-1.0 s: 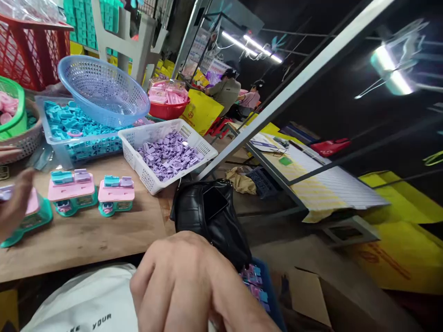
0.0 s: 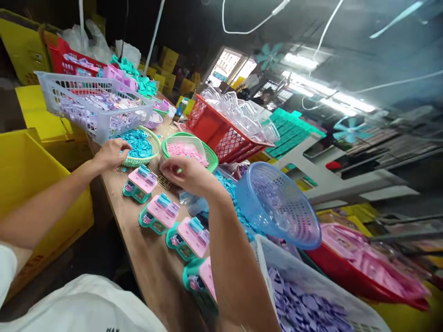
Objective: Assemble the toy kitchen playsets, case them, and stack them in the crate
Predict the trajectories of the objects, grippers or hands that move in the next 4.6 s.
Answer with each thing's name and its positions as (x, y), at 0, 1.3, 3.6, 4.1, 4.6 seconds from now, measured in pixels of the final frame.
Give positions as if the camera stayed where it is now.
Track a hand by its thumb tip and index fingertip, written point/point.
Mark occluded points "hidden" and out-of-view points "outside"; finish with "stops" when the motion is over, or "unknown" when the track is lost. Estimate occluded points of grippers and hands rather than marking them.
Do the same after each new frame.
left hand: (129, 152)/(132, 152) (140, 139)/(140, 141) unknown
right hand: (165, 171)/(159, 172) (144, 154)/(141, 153) (141, 151)/(138, 145) (140, 146)/(140, 147) (139, 137)/(138, 142)

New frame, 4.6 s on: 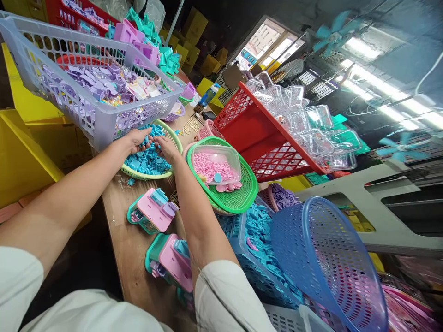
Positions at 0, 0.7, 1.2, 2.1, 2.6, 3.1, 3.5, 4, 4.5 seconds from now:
left hand: (151, 129)/(155, 137) (150, 133)/(151, 140) (150, 133)/(152, 138) (149, 133)/(151, 139) (147, 134)/(149, 140) (158, 127)/(161, 139) outside outside outside
right hand: (153, 136)/(151, 142) (160, 140)/(157, 143) (151, 157)/(152, 153) (152, 152)/(153, 152) (155, 142)/(154, 144) (166, 136)/(167, 144) outside outside outside

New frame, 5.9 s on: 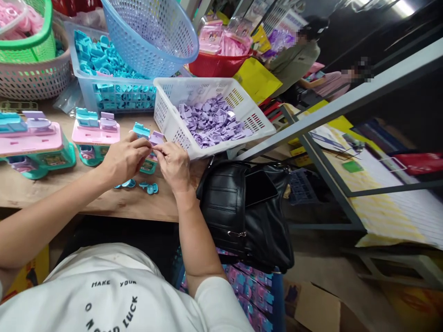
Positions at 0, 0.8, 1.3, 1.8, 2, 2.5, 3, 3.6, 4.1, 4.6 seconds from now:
round blue plastic disc: (129, 184) (129, 184) (129, 184) (129, 184) (129, 184) (127, 184) (151, 153) stops
left hand: (149, 152)/(151, 155) (141, 154)/(153, 151) (141, 160)/(156, 152) (140, 160)/(156, 151) (143, 162)/(155, 153) (128, 189)/(130, 180) (146, 152)/(150, 153) (151, 146)/(155, 147) (150, 152)/(155, 152) (122, 154)/(137, 145)
right hand: (153, 147)/(149, 150) (153, 148)/(153, 147) (155, 151)/(154, 153) (154, 150)/(153, 153) (155, 153)/(152, 152) (143, 177)/(139, 172) (154, 155)/(149, 151) (158, 149)/(154, 146) (156, 155)/(151, 152) (142, 186)/(142, 181)

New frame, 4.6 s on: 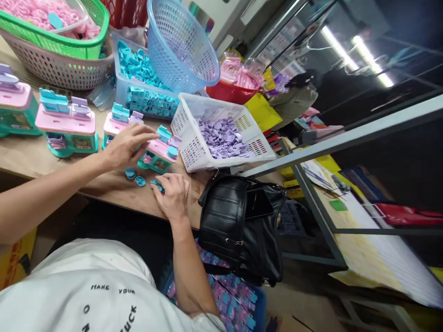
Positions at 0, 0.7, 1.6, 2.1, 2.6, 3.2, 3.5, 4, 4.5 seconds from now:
round blue plastic disc: (141, 181) (141, 181) (141, 181) (141, 181) (141, 181) (139, 173) (138, 170) (134, 126) (134, 129)
small blue plastic connector: (156, 184) (128, 120) (131, 125) (131, 125) (132, 131) (133, 132) (133, 132) hidden hidden
left hand: (146, 148)/(160, 143) (132, 121)/(128, 125) (128, 130)/(128, 132) (128, 129)/(129, 133) (128, 132)/(128, 138) (141, 190)/(136, 189) (140, 172)/(140, 173) (125, 134)/(132, 131) (123, 141)/(133, 135)
right hand: (155, 181)/(156, 177) (129, 124)/(126, 123) (135, 127)/(133, 131) (133, 125)/(134, 130) (132, 129)/(129, 135) (152, 135)/(147, 132) (147, 166)/(142, 165) (138, 129)/(133, 124) (137, 130)/(131, 127)

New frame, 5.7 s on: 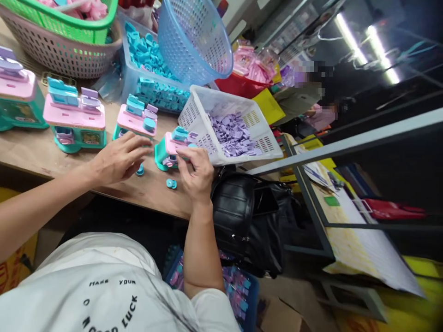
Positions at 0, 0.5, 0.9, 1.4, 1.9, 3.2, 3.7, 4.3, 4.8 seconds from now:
round blue plastic disc: (140, 170) (140, 170) (140, 170) (140, 170) (140, 170) (104, 120) (100, 122) (93, 120) (93, 120)
small blue plastic connector: (171, 184) (148, 171) (110, 129) (92, 119) (90, 117) hidden hidden hidden hidden
left hand: (141, 161)/(155, 154) (136, 163)/(136, 165) (109, 138)/(112, 126) (84, 124)/(93, 119) (78, 130)/(92, 127) (87, 123)/(91, 122) (88, 135)/(92, 124) (99, 154)/(101, 153) (123, 172)/(124, 168)
right hand: (176, 158)/(170, 153) (149, 173)/(147, 171) (109, 114)/(110, 133) (91, 118)/(90, 123) (87, 116)/(90, 124) (99, 124)/(101, 126) (98, 120)/(95, 122) (95, 125)/(93, 127) (134, 165)/(129, 164)

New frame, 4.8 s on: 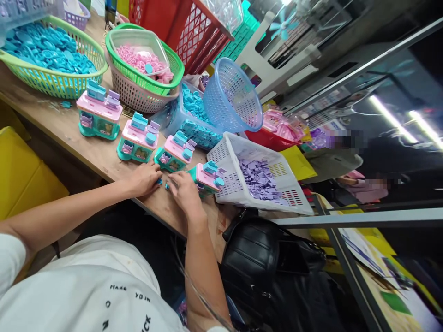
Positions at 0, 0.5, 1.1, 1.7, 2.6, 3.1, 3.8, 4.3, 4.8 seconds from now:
round blue plastic disc: (159, 182) (153, 177) (153, 177) (153, 177) (107, 102) (109, 112) hidden hidden (102, 113)
small blue plastic connector: (167, 186) (140, 138) (107, 112) (108, 113) hidden hidden hidden hidden hidden
left hand: (158, 184)/(159, 180) (147, 135)/(144, 137) (106, 117)/(110, 119) (117, 145)/(125, 138) (107, 101)/(111, 108) (98, 110)/(111, 108) (94, 115)/(107, 117) (87, 112)/(105, 116) (99, 92)/(111, 100)
right hand: (170, 180)/(165, 178) (143, 136)/(141, 137) (110, 114)/(110, 121) (140, 139)/(134, 139) (112, 109)/(109, 110) (113, 112)/(115, 115) (104, 114)/(106, 117) (100, 110)/(106, 116) (138, 84)/(134, 92)

